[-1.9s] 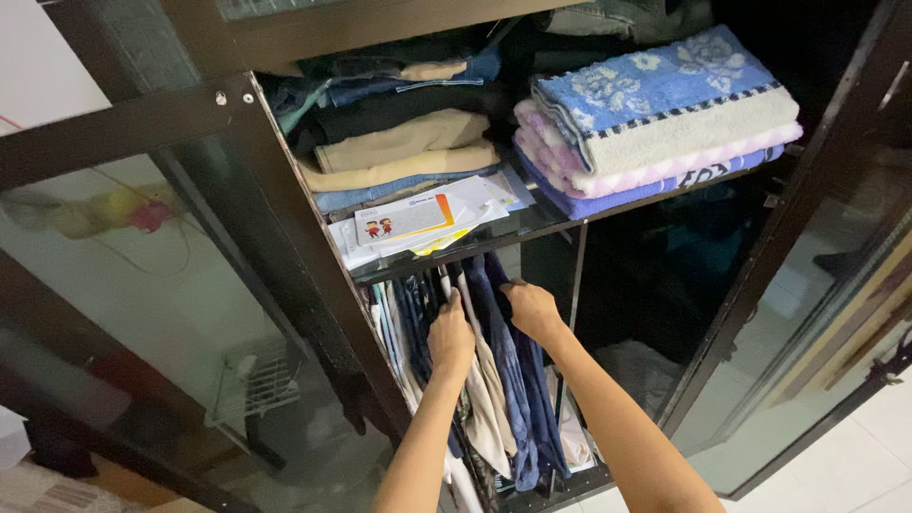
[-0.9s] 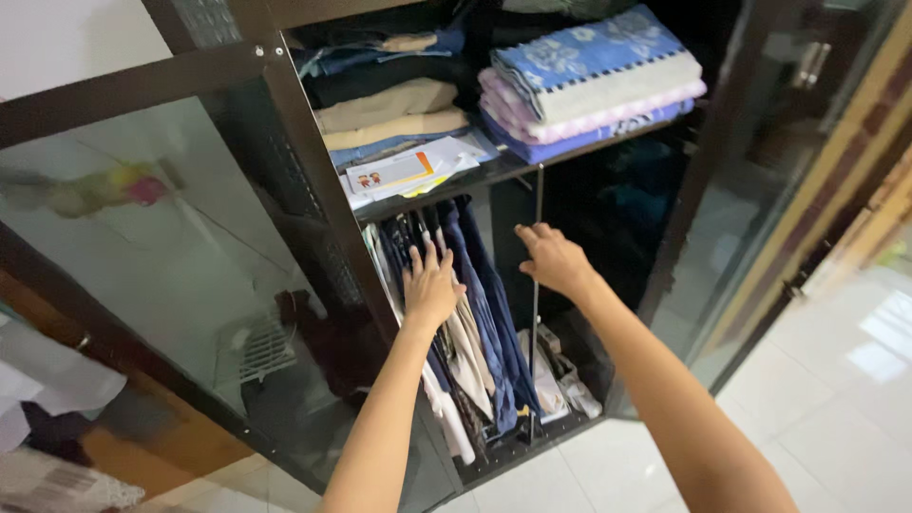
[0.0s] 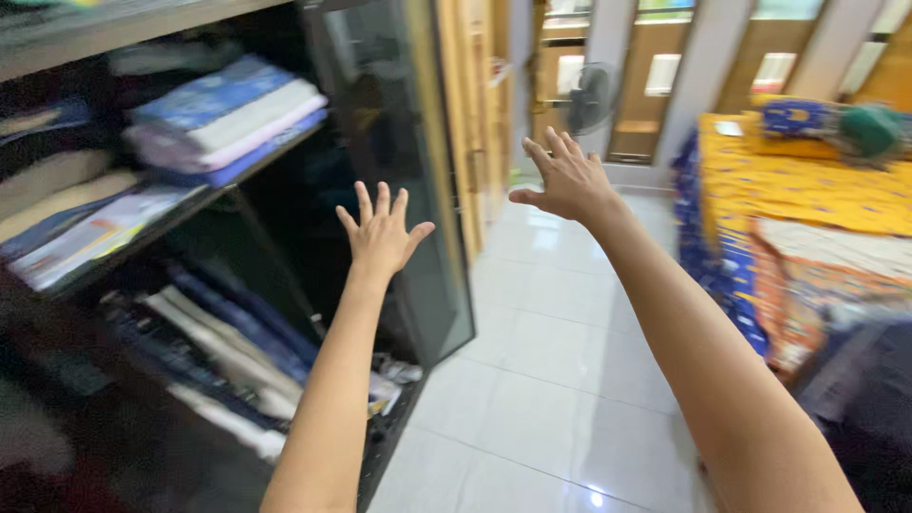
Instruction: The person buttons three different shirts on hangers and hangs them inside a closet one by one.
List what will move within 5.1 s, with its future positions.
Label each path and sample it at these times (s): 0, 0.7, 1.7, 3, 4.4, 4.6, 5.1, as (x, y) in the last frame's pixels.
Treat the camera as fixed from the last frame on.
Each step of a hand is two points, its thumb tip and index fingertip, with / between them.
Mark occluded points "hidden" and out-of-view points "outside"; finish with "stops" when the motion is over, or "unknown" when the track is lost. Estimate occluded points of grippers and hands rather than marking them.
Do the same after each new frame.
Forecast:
black button-up shirt on hanger: (876, 427) (876, 427) (876, 427) outside outside outside outside
left hand: (431, 226)/(400, 190) (873, 292)/(828, 230) outside outside outside outside outside
right hand: (510, 201)/(528, 139) outside outside outside outside outside outside

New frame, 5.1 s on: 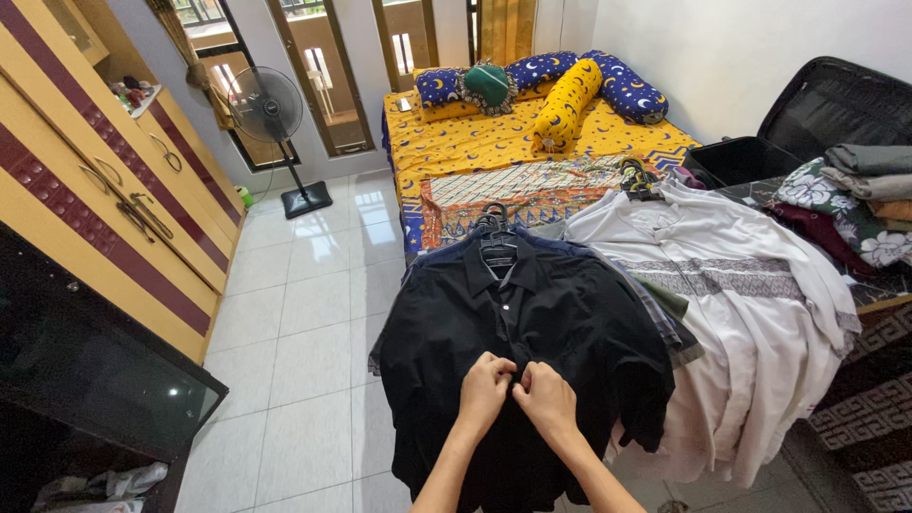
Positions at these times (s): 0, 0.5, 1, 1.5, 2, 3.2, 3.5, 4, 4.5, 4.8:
black button-up shirt on hanger: (517, 363) (511, 372) (521, 377) (527, 376) (530, 378) (520, 373) (521, 378) (523, 385) (520, 378) (521, 375)
left hand: (508, 371)/(514, 366) (509, 383)/(504, 385) (510, 390)/(508, 387) (521, 424)/(520, 414) (534, 389)/(528, 390) (495, 335)/(492, 333) (477, 315)/(472, 318) (510, 341)/(491, 306) (511, 344)/(506, 340) (511, 348)/(513, 342)
right hand: (518, 385)/(529, 388) (519, 387)/(522, 397) (533, 385)/(537, 387) (533, 432)/(542, 431) (537, 375)/(542, 375) (538, 348)/(542, 342) (539, 326)/(545, 332) (512, 343)/(513, 351) (522, 343)/(523, 346) (526, 342)/(528, 347)

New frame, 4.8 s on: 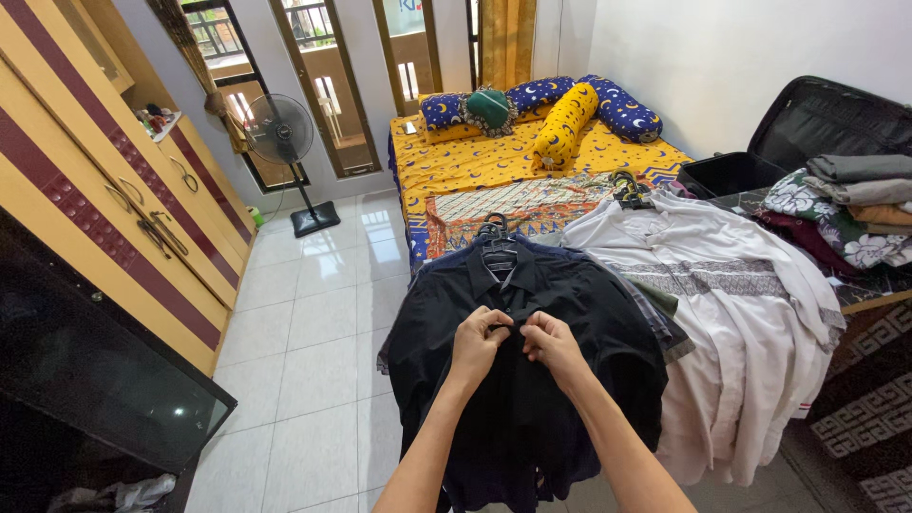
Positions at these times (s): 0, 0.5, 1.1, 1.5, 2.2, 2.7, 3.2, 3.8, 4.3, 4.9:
black button-up shirt on hanger: (519, 356) (517, 351) (515, 356) (518, 356) (519, 353) (519, 355) (519, 357) (513, 357) (513, 357) (504, 316)
left hand: (508, 330)/(510, 326) (472, 315)/(470, 311) (506, 323)/(508, 325) (502, 320)/(506, 320) (497, 318)/(497, 313) (506, 327)/(505, 326) (503, 328)/(506, 325) (453, 267)/(442, 242) (452, 235)/(438, 203) (459, 235)/(442, 208)
right hand: (523, 328)/(526, 333) (557, 303)/(558, 306) (523, 329)/(532, 327) (548, 337)/(541, 330) (529, 317)/(521, 323) (518, 333)/(523, 330) (524, 321)/(528, 321) (535, 234)/(548, 212) (538, 222)/(541, 200) (524, 250)/(530, 246)

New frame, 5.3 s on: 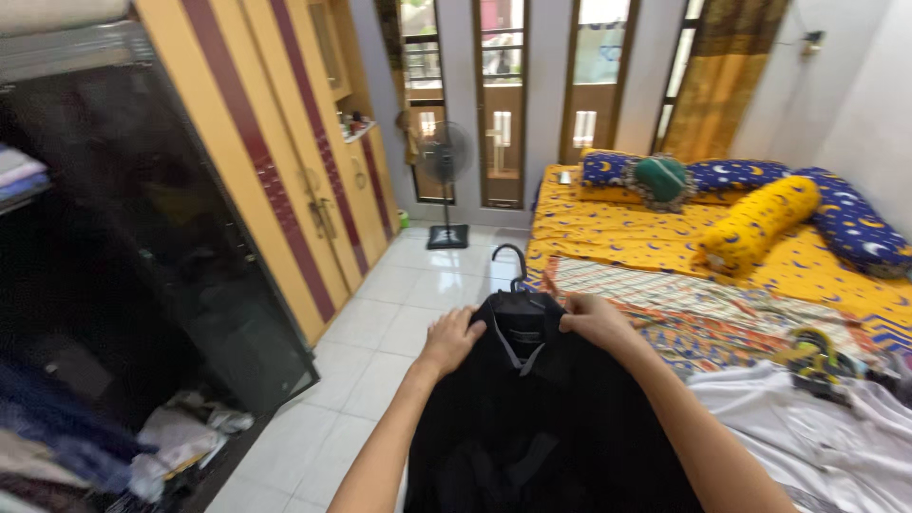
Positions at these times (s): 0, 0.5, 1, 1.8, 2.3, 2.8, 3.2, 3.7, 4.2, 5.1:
black button-up shirt on hanger: (534, 427) (346, 428) (97, 411) (177, 485) (103, 445) (68, 442) (58, 456) (51, 441) (80, 457) (155, 399)
left hand: (483, 331)/(475, 307) (183, 333)/(178, 331) outside outside outside outside outside outside outside (23, 484)/(25, 508)
right hand: (566, 326)/(578, 325) (365, 327)/(369, 328) (112, 263)/(122, 255) (171, 354)/(181, 330) (250, 304)/(255, 297) (231, 310)/(244, 299) (198, 399)/(204, 392) (195, 318)/(203, 307) (263, 301)/(266, 282) outside

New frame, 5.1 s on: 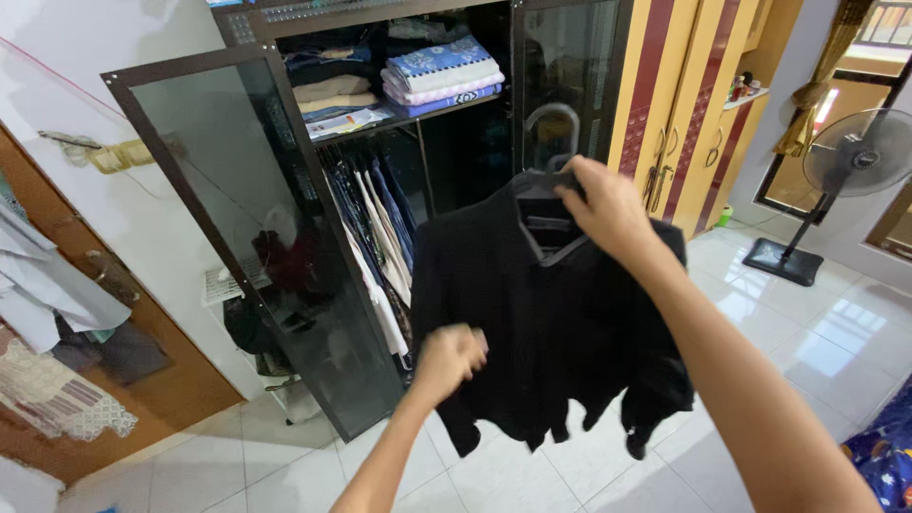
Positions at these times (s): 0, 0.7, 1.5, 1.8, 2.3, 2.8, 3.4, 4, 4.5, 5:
black button-up shirt on hanger: (549, 321) (585, 314) (643, 302) (658, 289) (630, 337) (567, 322) (538, 290) (559, 320) (525, 304) (509, 297)
left hand: (479, 338)/(472, 354) (434, 314)/(434, 314) (628, 366)/(614, 367) (603, 400)/(599, 401) (609, 304)/(603, 303) (548, 237)/(536, 235) (479, 229)/(460, 218) (495, 229)/(478, 232) (499, 214)/(484, 219) (465, 218)/(449, 228)
right hand: (559, 190)/(572, 176) (643, 168)/(663, 155) (678, 154)/(701, 138) (717, 111)/(741, 102) (666, 200)/(673, 168) (578, 177)/(590, 162) (644, 256)/(671, 250) (625, 274)/(664, 247) (556, 395)/(558, 392) (613, 346)/(610, 332)

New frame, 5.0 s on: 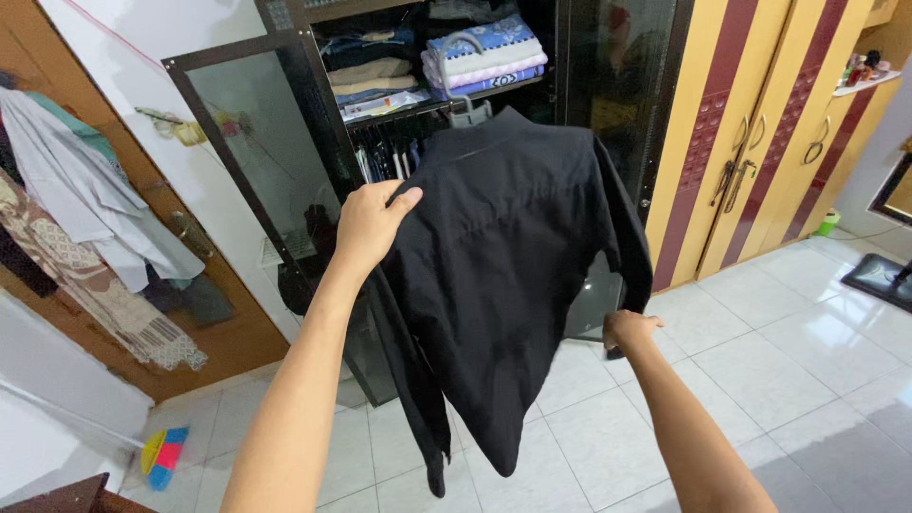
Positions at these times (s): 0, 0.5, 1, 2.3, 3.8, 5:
black button-up shirt on hanger: (492, 278) (495, 291) (509, 312) (477, 216) (433, 206) (433, 213)
left hand: (420, 190)/(411, 199) (465, 212)/(454, 216) (498, 245)/(490, 236) (429, 198)/(430, 179) (413, 225)/(413, 227) (414, 182)/(412, 179)
right hand: (615, 346)/(616, 331) (471, 184)/(500, 176) (500, 192)/(515, 180) (485, 173)/(487, 161) (436, 166)/(441, 154) (429, 193)/(432, 184)

